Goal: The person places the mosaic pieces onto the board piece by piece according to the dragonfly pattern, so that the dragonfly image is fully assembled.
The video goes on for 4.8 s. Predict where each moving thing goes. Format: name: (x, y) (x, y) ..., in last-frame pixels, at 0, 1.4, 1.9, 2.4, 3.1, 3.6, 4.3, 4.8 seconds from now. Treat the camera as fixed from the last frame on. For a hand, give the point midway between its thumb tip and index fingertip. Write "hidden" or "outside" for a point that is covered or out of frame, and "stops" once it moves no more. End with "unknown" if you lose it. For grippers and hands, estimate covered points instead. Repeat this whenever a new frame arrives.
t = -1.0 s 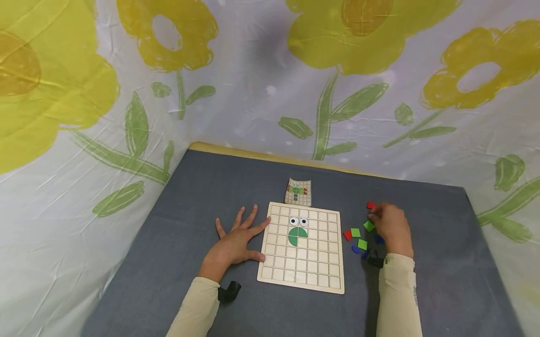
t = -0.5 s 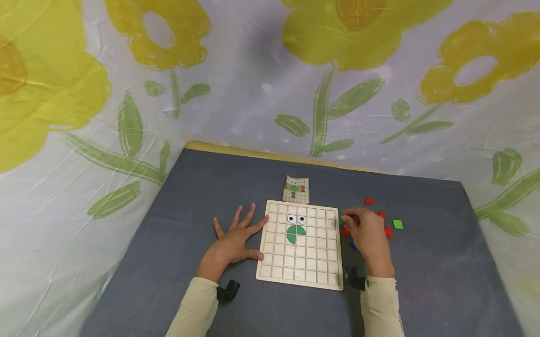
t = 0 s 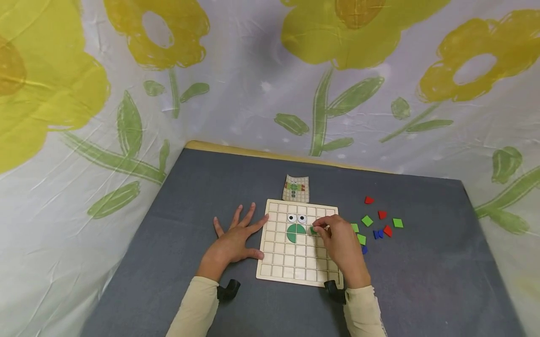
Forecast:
dark green quarter-circle tile: (312, 230) (299, 238) stops
right hand: (307, 227) (295, 238) (295, 237) (303, 232) (348, 223) (345, 227) stops

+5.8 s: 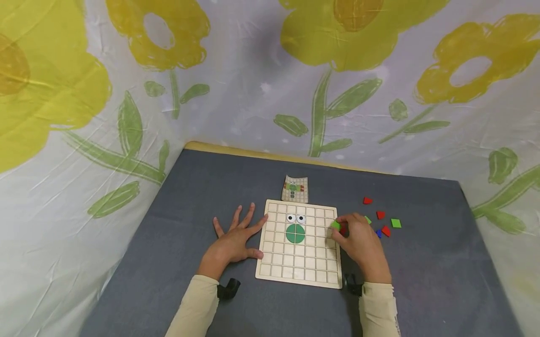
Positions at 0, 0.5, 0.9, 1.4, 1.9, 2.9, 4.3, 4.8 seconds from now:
light green square tile: (335, 226) (302, 227) (287, 225) (280, 226) stops
right hand: (327, 226) (294, 226) (280, 225) (273, 226) (273, 226) (297, 219) (375, 227) (374, 228)

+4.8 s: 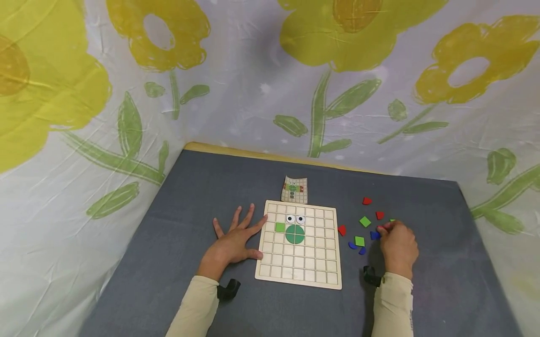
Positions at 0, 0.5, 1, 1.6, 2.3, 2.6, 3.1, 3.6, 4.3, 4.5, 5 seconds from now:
red quarter-circle tile: (384, 228) (360, 218) (302, 216) (273, 224) stops
right hand: (373, 228) (350, 215) (296, 215) (268, 222) (265, 222) (266, 223) (263, 224) (263, 226) (298, 218) (313, 216) (348, 213)

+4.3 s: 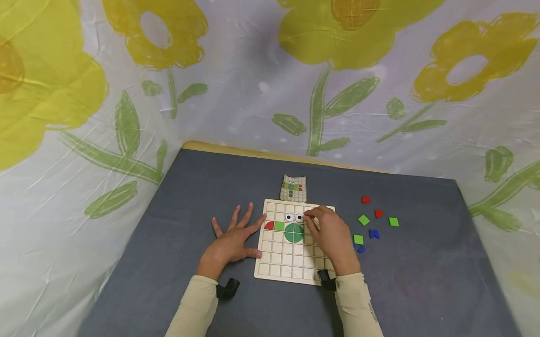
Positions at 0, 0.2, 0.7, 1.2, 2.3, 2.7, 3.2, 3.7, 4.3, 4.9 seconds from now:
light green square tile: (364, 220) (364, 220) (364, 220) (364, 219) (354, 214) (316, 218) (284, 230) (278, 236) stops
right hand: (297, 217) (312, 215) (346, 212) (356, 218) (344, 215) (309, 219) (278, 230) (273, 235) stops

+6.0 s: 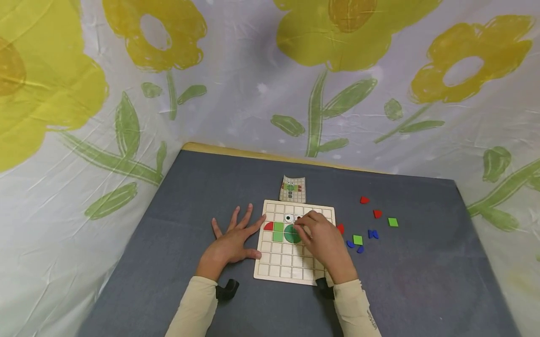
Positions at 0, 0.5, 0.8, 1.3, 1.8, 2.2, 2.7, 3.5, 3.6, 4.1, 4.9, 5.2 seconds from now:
red quarter-circle tile: (341, 228) (340, 229) (340, 229) (340, 229) (334, 219) (332, 215) (336, 217) (272, 231) (270, 233) (266, 238) stops
right hand: (288, 227) (326, 223) (332, 229) (331, 229) (332, 226) (326, 215) (325, 218) (268, 231) (265, 232) (259, 235) stops

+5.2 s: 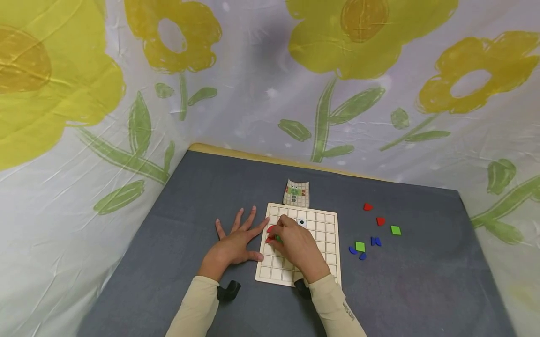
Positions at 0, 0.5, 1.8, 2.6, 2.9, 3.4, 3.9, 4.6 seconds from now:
light green square tile: (396, 230) (396, 230) hidden (394, 229) (390, 229) (344, 223) (314, 232) (311, 232)
right hand: (263, 239) (271, 236) (368, 220) (385, 228) (380, 228) (334, 224) (305, 232) (302, 234)

